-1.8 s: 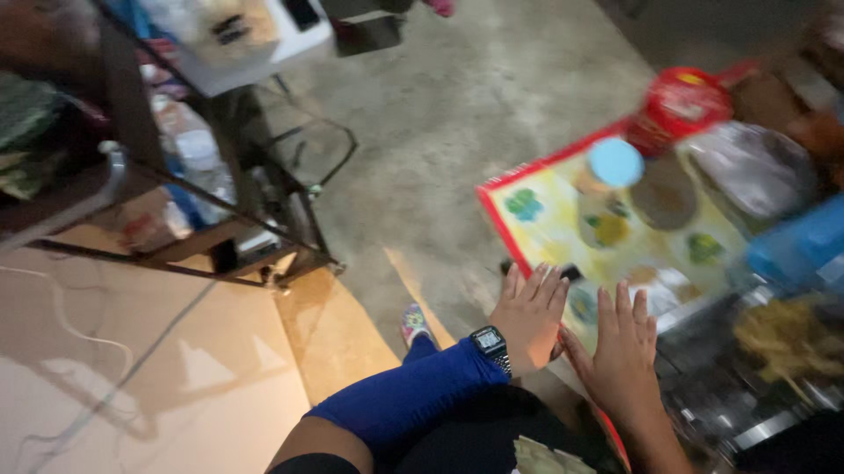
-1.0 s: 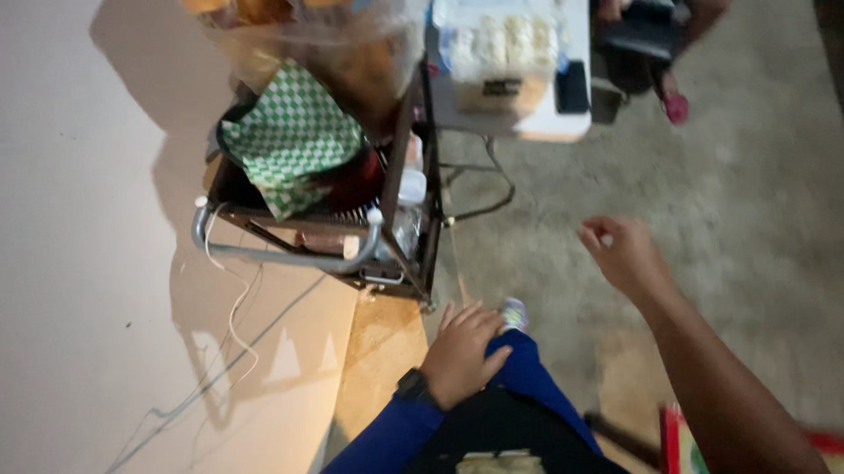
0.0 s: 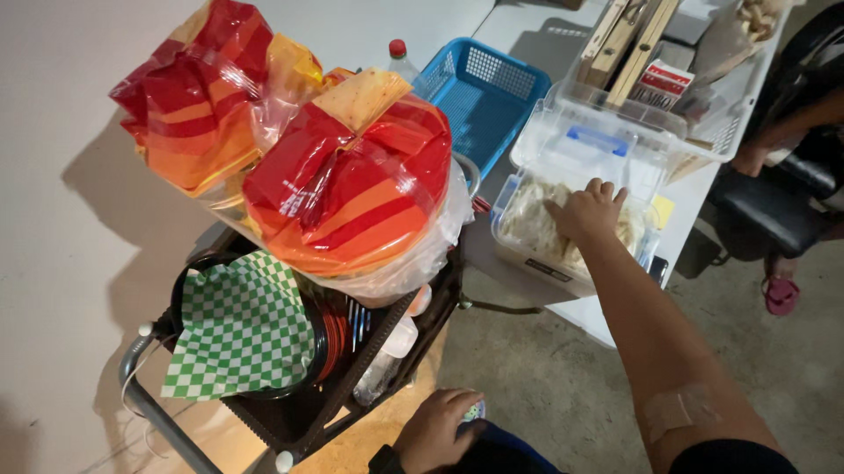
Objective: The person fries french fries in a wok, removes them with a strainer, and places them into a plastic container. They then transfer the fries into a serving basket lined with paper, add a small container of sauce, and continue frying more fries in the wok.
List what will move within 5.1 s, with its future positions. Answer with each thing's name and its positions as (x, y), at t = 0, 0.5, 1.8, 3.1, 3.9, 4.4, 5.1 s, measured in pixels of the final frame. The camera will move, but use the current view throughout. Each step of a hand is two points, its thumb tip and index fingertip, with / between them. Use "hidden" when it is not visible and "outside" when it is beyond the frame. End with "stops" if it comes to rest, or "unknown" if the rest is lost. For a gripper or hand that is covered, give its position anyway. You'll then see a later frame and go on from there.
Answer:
clear plastic bag for raw fries: (564, 221) (565, 217) outside hidden hidden hidden hidden
empty clear plastic bag: hidden hidden (504, 412) outside stops
left hand: (479, 429)/(480, 394) (489, 421)/(488, 386) outside unknown
right hand: (547, 206)/(577, 206) (537, 214)/(557, 183) outside unknown

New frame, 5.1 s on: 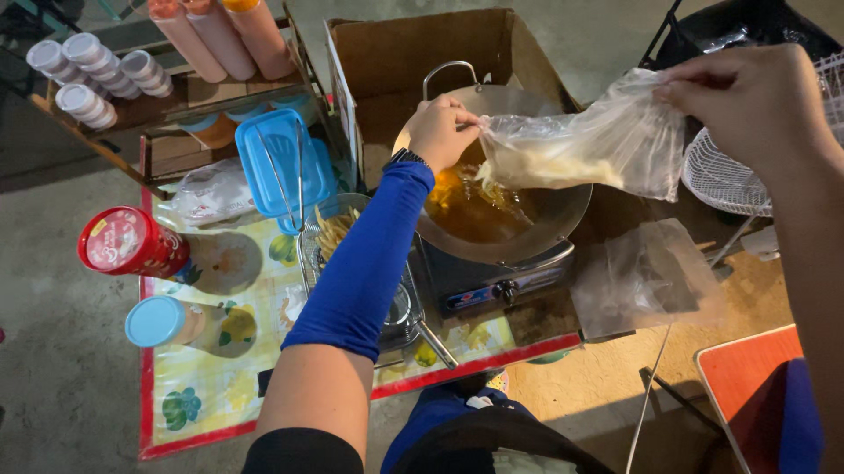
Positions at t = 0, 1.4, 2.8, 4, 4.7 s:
clear plastic bag for raw fries: (593, 145) (745, 237) (655, 269) hidden hidden
batch of pale raw fries: (554, 169) (499, 177) stops
clear rectangular plastic container: hidden hidden hidden (306, 207) (233, 296)
blue rectangular lid: (277, 162) (277, 162) (277, 162) (292, 153) (182, 282)
short metal tongs: (285, 174) (285, 174) (285, 174) (298, 148) (191, 271)
left hand: (479, 131)/(476, 124) (677, 283)/(682, 273) (613, 327)/(608, 312) (270, 385)/(278, 386) (245, 313)/(290, 290)
right hand: (664, 84)/(668, 76) (756, 254)/(761, 241) (645, 310)/(632, 303) (320, 207)/(320, 198) (244, 342)/(240, 326)

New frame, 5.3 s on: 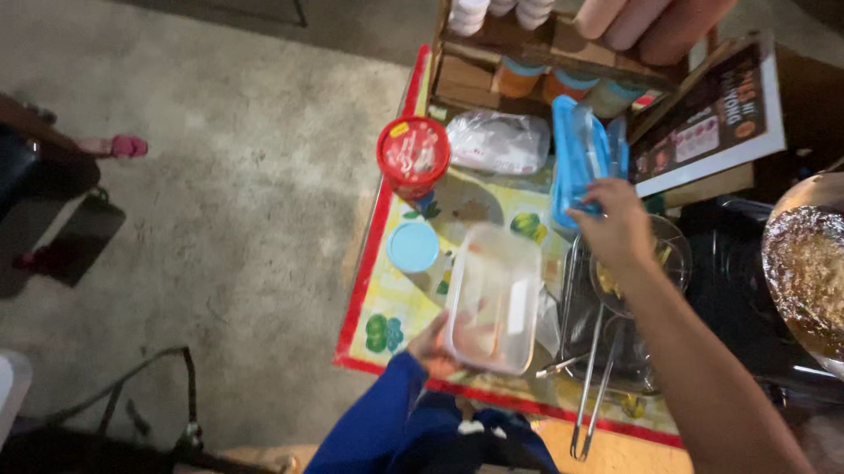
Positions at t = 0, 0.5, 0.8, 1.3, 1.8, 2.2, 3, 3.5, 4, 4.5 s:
clear rectangular plastic container: (494, 298) (467, 329) (466, 334) (461, 328) (492, 291) (570, 290) (565, 295) (502, 292) (538, 328) (537, 331)
blue rectangular lid: (578, 161) (593, 163) stops
short metal tongs: (592, 151) (602, 164) (602, 178) stops
round wire strainer with handle: (646, 263) (646, 263) (646, 263) (646, 263) (642, 268) (715, 265) (760, 257) (693, 266) (632, 268) (641, 264)
batch of golden cooked fries: (613, 274) (613, 274) (613, 274) (613, 274) (638, 268) (718, 271) (568, 304) (512, 310) (543, 340) (543, 349)
left hand: (441, 309)/(485, 305) (425, 335)/(455, 338) (419, 332)/(439, 325) (430, 350)/(427, 332) (469, 332)/(464, 318) (559, 333)/(541, 317) (537, 349)/(545, 346) (487, 353)/(498, 347) (511, 377)/(519, 370) (521, 375)/(529, 348)
right hand: (569, 214)/(584, 204) (554, 209)/(563, 192) (604, 279)/(623, 262) (599, 415)/(612, 423) (644, 383)/(647, 395) (715, 437)/(711, 413) (729, 455)/(732, 431) (707, 439)/(693, 416) (630, 387)/(639, 378) (600, 397)/(607, 345)

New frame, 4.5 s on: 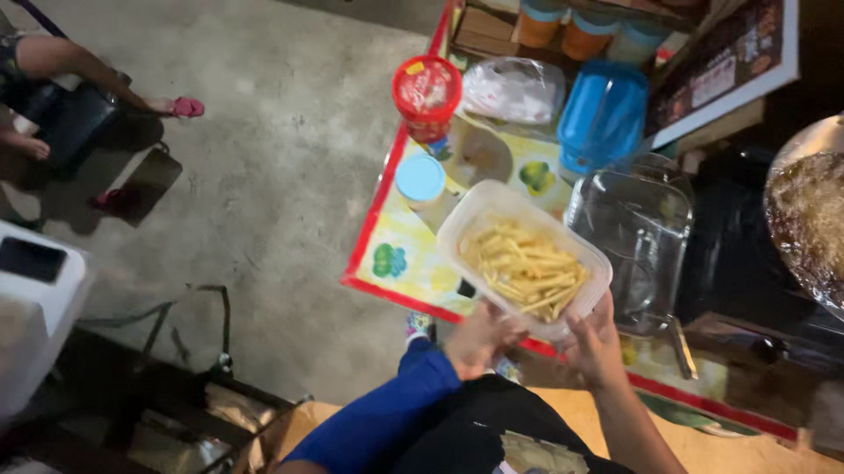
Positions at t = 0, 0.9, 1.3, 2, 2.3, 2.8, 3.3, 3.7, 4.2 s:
clear rectangular plastic container: (524, 259) (456, 223) (475, 210) (545, 218) (516, 204) (502, 206) (507, 206) (506, 215) (521, 231)
batch of golden cooked fries: (524, 267) (485, 224) (500, 217) (542, 229) (489, 220) (501, 213) (510, 219) (508, 229) (516, 246)
left hand: (501, 293)/(516, 277) (411, 225)/(426, 198) (418, 222)/(434, 187) (476, 234)/(481, 205) (449, 209)/(458, 198) (429, 232)/(445, 198) (428, 234)/(446, 189) (428, 242)/(443, 199) (423, 246)/(431, 229)
right hand: (577, 320)/(595, 280) (558, 260)/(552, 239) (586, 251)/(576, 226) (635, 245)/(576, 234) (597, 239)/(582, 230) (586, 257)/(587, 232) (600, 271)/(604, 237) (600, 268)/(599, 233) (600, 251)/(590, 240)

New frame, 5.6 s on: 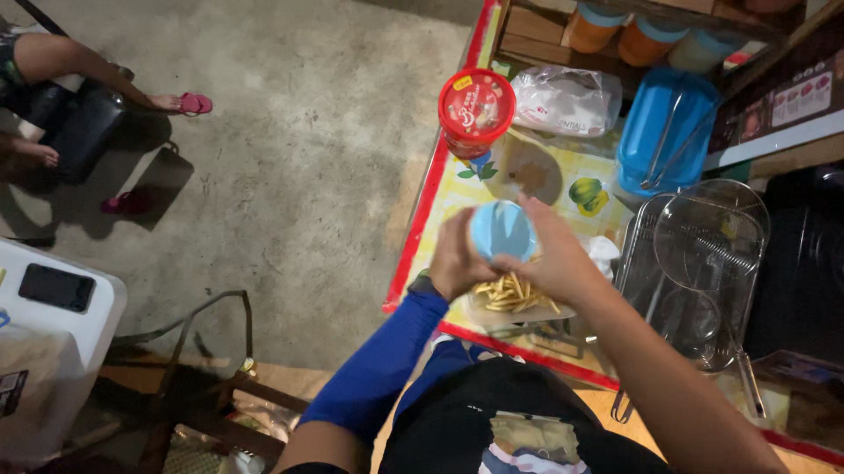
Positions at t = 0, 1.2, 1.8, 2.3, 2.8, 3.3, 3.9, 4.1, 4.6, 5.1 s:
jar of orange seasoning powder: (498, 248) (543, 287) (544, 275) (542, 272) (536, 263) (535, 272) (465, 265) (460, 277) (456, 286) (492, 301)
round light blue jar lid: (502, 232) (564, 240) (546, 223) (546, 223) (544, 217) (536, 225) (454, 228) (450, 237) (451, 246) (502, 255)
small plastic spoon: hidden (560, 296) (558, 277) (568, 261) (549, 283) (543, 283) (541, 288) (535, 297) (568, 303) (510, 318)
left hand: (504, 272)/(470, 208) (532, 334)/(550, 251) (535, 316)/(539, 237) (520, 274)/(534, 231) (514, 268)/(529, 234) (530, 297)/(523, 234) (470, 294)/(449, 234) (465, 304)/(442, 242) (457, 315)/(443, 250) (487, 344)/(495, 265)
right hand: (500, 263)/(523, 198) (592, 237)/(566, 230) (566, 284)/(565, 272) (578, 278)/(584, 269) (559, 295)/(560, 289) (571, 298)/(569, 298) (561, 307)/(565, 305) (550, 306)/(553, 303) (578, 316)/(583, 311) (531, 330)/(540, 282)

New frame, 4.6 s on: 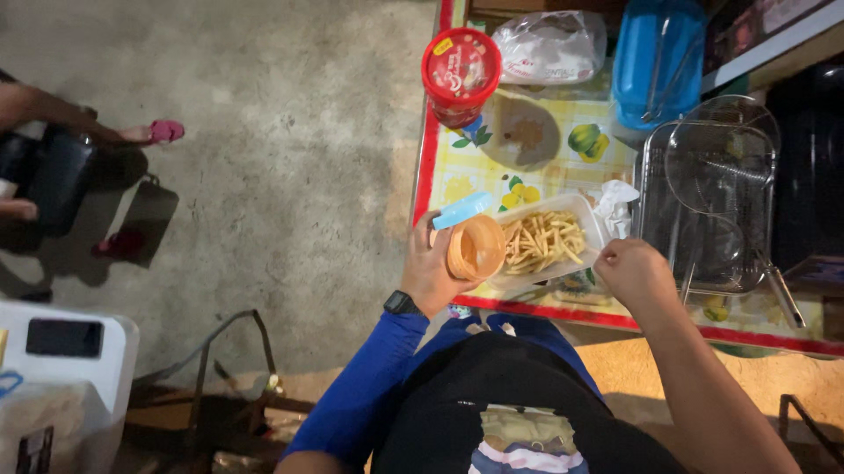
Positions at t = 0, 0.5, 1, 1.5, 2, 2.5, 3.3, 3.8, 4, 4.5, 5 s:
clear rectangular plastic container: (543, 242) (543, 242) (543, 242) (543, 242) (543, 242) (543, 242) (543, 242) (543, 242) (543, 242) (543, 242) (571, 264)
blue rectangular lid: (658, 61) (658, 61) (658, 61) (658, 61) (658, 61) (658, 61) (658, 61) (645, 50) (636, 55) (547, 236) (534, 246)
short metal tongs: (665, 71) (665, 71) (665, 71) (665, 71) (665, 71) (671, 51) (737, 172) (718, 249) (729, 240) (714, 247) (714, 247)
jar of orange seasoning powder: (475, 249) (516, 256) (567, 272) (576, 248) (519, 165) (465, 169) stops
round light blue jar lid: (462, 211) (516, 209) (594, 224) (594, 228) (523, 148) (460, 154) (465, 149) stops
small plastic spoon: (587, 249) (536, 270) (585, 279) hidden hidden hidden hidden hidden hidden hidden hidden
left hand: (480, 280)/(456, 215) (518, 301)/(511, 220) (548, 325)/(573, 236) (580, 274)/(582, 189) (539, 186)/(493, 132) (484, 189)/(428, 154) (489, 152)/(478, 144) (592, 87)/(580, 102) (579, 86)/(571, 91) (481, 217)/(482, 214) (477, 254)/(461, 258)
right hand: (600, 260)/(603, 254) (562, 275)/(563, 225) (617, 248)/(571, 209) (582, 275)/(553, 228) (587, 169)/(603, 130) (642, 99)/(666, 78) (704, 236)/(744, 209) (686, 285)/(730, 268) (699, 268)/(733, 247) (607, 226)/(616, 212) (585, 234)/(588, 231)

